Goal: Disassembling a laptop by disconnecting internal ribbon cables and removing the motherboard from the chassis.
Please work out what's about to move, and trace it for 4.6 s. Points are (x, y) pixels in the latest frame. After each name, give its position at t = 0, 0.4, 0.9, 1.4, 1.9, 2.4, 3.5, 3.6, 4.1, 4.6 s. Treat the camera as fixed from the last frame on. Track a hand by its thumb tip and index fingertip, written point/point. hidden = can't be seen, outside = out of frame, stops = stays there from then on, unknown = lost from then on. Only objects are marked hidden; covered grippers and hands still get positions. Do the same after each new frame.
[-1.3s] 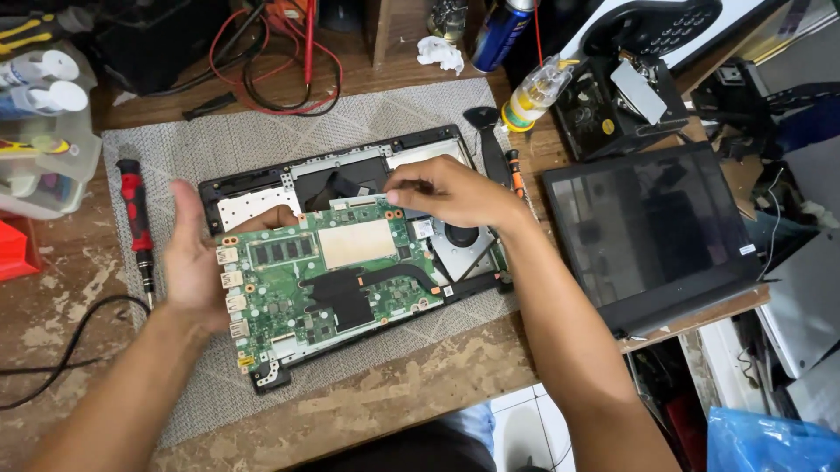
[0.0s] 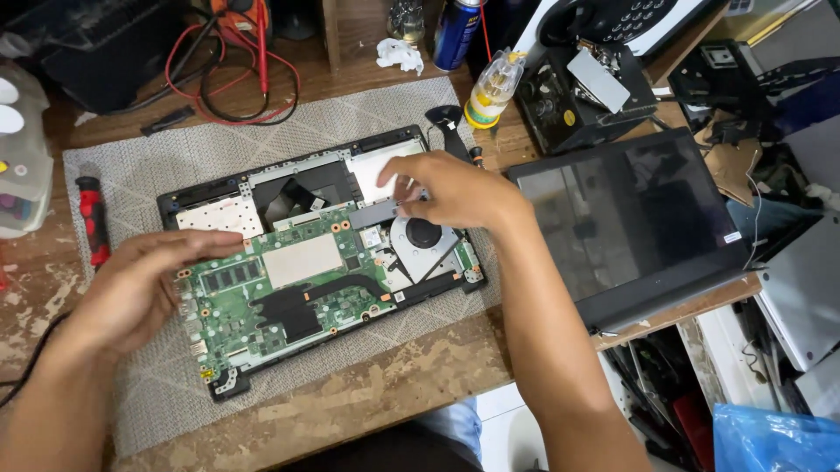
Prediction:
left hand: (201, 242)/(235, 240) (264, 249)/(266, 242) (348, 226)/(354, 188) (380, 263)/(370, 206) (367, 248)/(370, 202) (357, 253)/(357, 203) stops
right hand: (403, 212)/(382, 193) (431, 251)/(421, 198) (420, 219)/(413, 200) (393, 226)/(384, 215) (389, 222)/(370, 188) (379, 225)/(362, 201) (382, 222)/(361, 201) (384, 221)/(362, 200) (386, 218)/(363, 199) (394, 211)/(371, 190)

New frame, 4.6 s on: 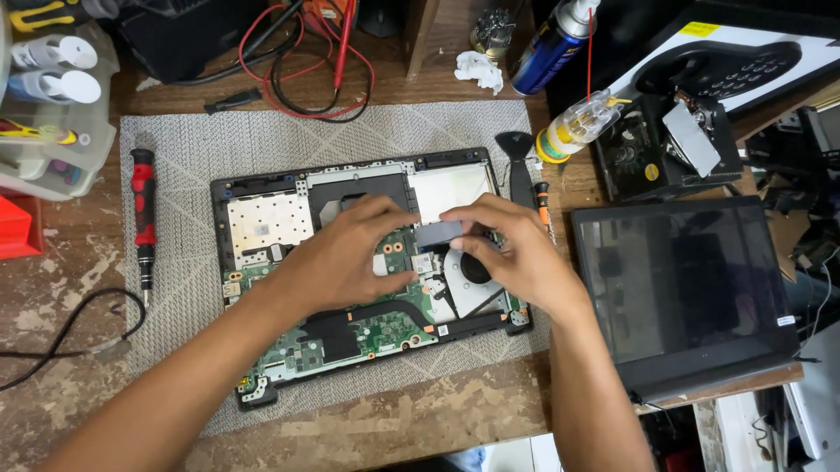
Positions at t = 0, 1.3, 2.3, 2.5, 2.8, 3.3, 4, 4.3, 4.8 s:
small gray rectangular SSD module: (440, 233) (651, 200) (471, 19) outside outside outside hidden hidden hidden
left hand: (409, 277)/(418, 222) (414, 276)/(425, 222) (409, 212)/(382, 82) (367, 239)/(366, 193) (350, 244)/(355, 214) (364, 250)/(366, 222) (384, 265)/(394, 233) (409, 296)/(413, 222) (415, 288)/(422, 248)
right hand: (458, 243)/(439, 217) (653, 216)/(649, 187) (487, 59)/outside outside outside outside (456, 225)/(433, 210) (442, 266)/(436, 248) (432, 258)/(429, 250)

